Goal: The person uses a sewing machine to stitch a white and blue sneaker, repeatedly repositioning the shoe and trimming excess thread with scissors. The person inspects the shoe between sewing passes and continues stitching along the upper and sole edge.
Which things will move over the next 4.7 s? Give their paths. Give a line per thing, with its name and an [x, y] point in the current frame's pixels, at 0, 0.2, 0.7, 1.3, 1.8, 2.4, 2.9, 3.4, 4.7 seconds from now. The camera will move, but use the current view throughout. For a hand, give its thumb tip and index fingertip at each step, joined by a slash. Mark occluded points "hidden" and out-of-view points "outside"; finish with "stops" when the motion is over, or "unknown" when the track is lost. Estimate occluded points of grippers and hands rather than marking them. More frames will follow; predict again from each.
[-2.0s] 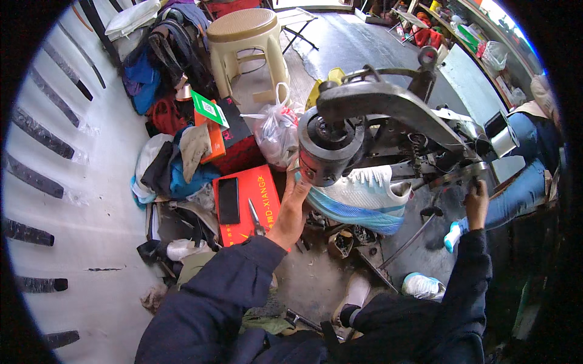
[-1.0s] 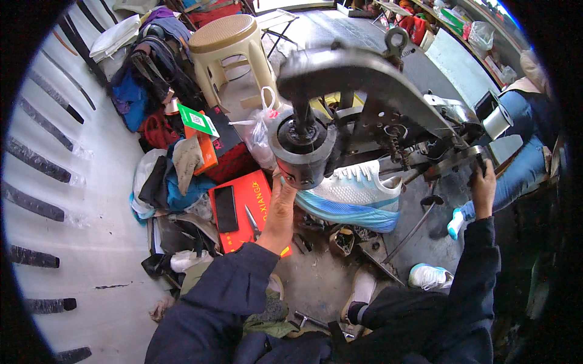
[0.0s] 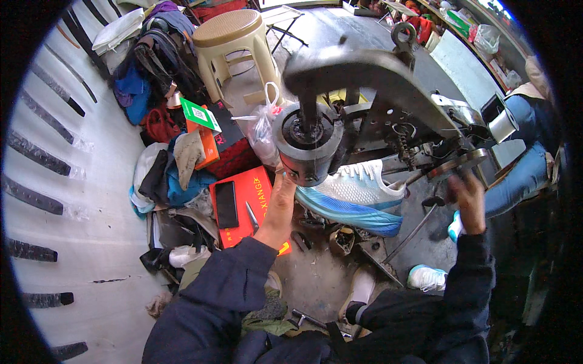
left hand: [288, 171]/[294, 157] [288, 169]/[298, 156] [289, 166]/[301, 154] [293, 167]/[295, 149] [286, 164]/[311, 158] [290, 193]/[303, 155] [323, 202]/[299, 157] [329, 206]/[306, 157] [336, 199]/[304, 155]
right hand: [454, 180]/[451, 179] [471, 172]/[471, 170] [478, 169]/[477, 168] [473, 170]/[472, 168] [434, 184]/[432, 187] [478, 170]/[477, 168] [451, 179]/[448, 176] [438, 190]/[437, 191] [467, 176]/[467, 172]

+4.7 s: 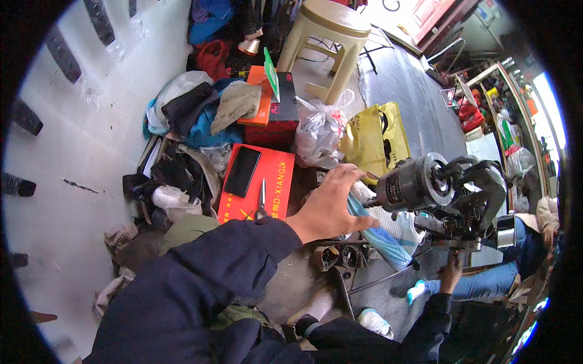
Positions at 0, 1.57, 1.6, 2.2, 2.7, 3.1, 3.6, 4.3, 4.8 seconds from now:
left hand: [373, 224]/[364, 174] [352, 197]/[362, 182] [352, 198]/[362, 183] [355, 199]/[364, 183] [359, 185]/[365, 181] [364, 215]/[365, 182] [357, 232]/[363, 180] [348, 232]/[352, 177] [353, 201]/[354, 175]
right hand: [451, 256]/[452, 253] [442, 257]/[445, 251] [434, 259]/[435, 254] [432, 255]/[430, 256] [444, 255]/[443, 253] [429, 252]/[425, 254] [439, 255]/[438, 253] [427, 254]/[423, 256] [432, 254]/[430, 253]

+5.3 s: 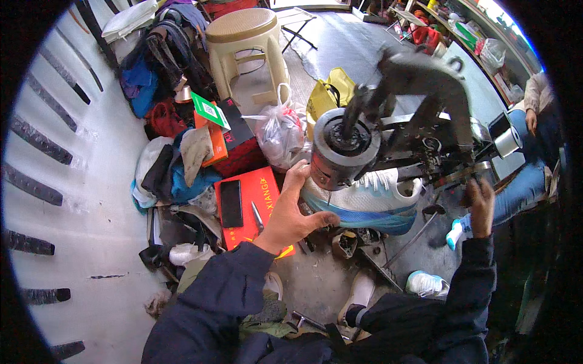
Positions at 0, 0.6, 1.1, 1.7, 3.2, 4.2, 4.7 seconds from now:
left hand: [337, 220]/[318, 168] [338, 218]/[318, 165] [325, 204]/[317, 162] [346, 212]/[319, 161] [314, 183]/[308, 155] [318, 178]/[315, 149] [310, 181]/[315, 164]
right hand: [471, 182]/[467, 184] [455, 189]/[452, 185] [437, 198]/[435, 194] [484, 175]/[481, 175] [482, 178]/[479, 176] [440, 197]/[440, 194] [444, 194]/[442, 191]

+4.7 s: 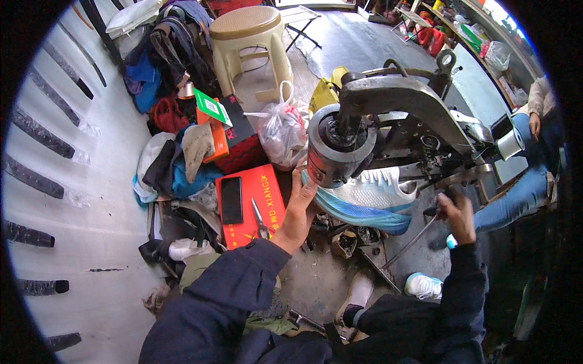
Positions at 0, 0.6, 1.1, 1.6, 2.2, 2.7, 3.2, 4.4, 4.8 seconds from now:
left hand: [309, 179]/[315, 162] [310, 177]/[313, 157] [315, 180]/[306, 154] [304, 179]/[313, 163] [304, 181]/[310, 164] [304, 179]/[304, 159] [304, 178]/[305, 161] [303, 175]/[305, 151] [309, 181]/[305, 149]
right hand: [445, 196]/[443, 193] [441, 200]/[439, 196] [444, 197]/[445, 190] [434, 198]/[432, 195] [440, 199]/[438, 198] [464, 191]/[462, 190] [483, 180]/[481, 179] [482, 182]/[482, 181] [465, 186]/[457, 194]

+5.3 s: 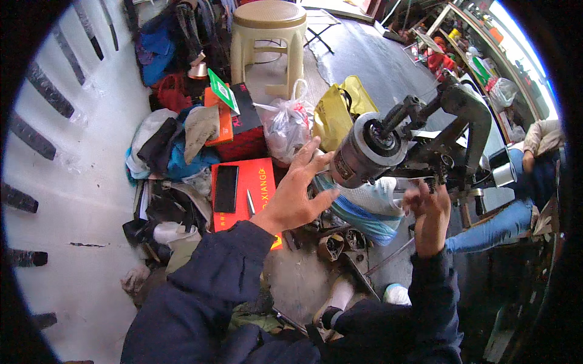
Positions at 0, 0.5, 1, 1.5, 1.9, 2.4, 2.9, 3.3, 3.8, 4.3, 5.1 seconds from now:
white and blue sneaker: [364, 206] [362, 210] [359, 202] [356, 198] [352, 200] [357, 206] [362, 204] stops
black-handled scissors: [252, 213] [252, 213] [252, 213] [252, 213] [252, 213] [252, 217] [258, 246] [295, 286] [328, 253] [325, 242] [326, 238]
left hand: [333, 193]/[332, 153] [345, 199]/[337, 160] [331, 188]/[325, 161] [328, 184]/[321, 158] [321, 186]/[320, 157] [322, 191]/[322, 172] [312, 191]/[322, 175] [317, 189]/[327, 173] stops
right hand: [429, 189]/[424, 179] [385, 174]/[391, 156] [406, 221]/[411, 187] [396, 220]/[410, 206] [267, 263]/[275, 245] [247, 246]/[255, 240] [250, 261]/[266, 253] [289, 308]/[296, 287] [360, 258]/[319, 282] [357, 247]/[313, 275] [354, 244]/[311, 271]

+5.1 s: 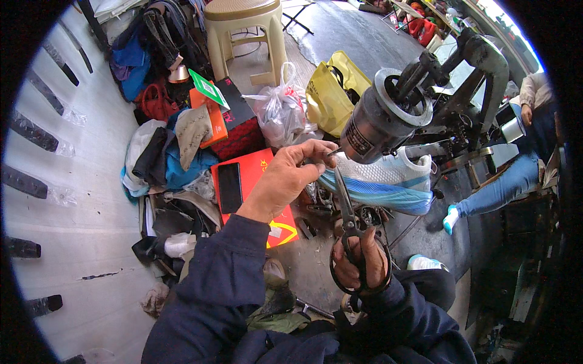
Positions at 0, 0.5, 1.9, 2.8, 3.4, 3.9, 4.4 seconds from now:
white and blue sneaker: [378, 180] [376, 180] [355, 173] [335, 171] stops
black-handled scissors: [350, 223] [342, 241] [256, 209] [284, 232] [282, 249] [280, 260] [409, 251]
left hand: [324, 169]/[335, 150] [323, 165]/[332, 143] [320, 140]/[308, 122] [282, 117]/[297, 115] [278, 118]/[294, 117] [280, 120]/[297, 117] [283, 116]/[298, 111]
right hand: [376, 223]/[335, 259] [368, 246]/[328, 272] [266, 250]/[270, 234] [382, 241]/[377, 229] [258, 254]/[265, 243] [275, 270]/[282, 262] [416, 264]/[400, 266]

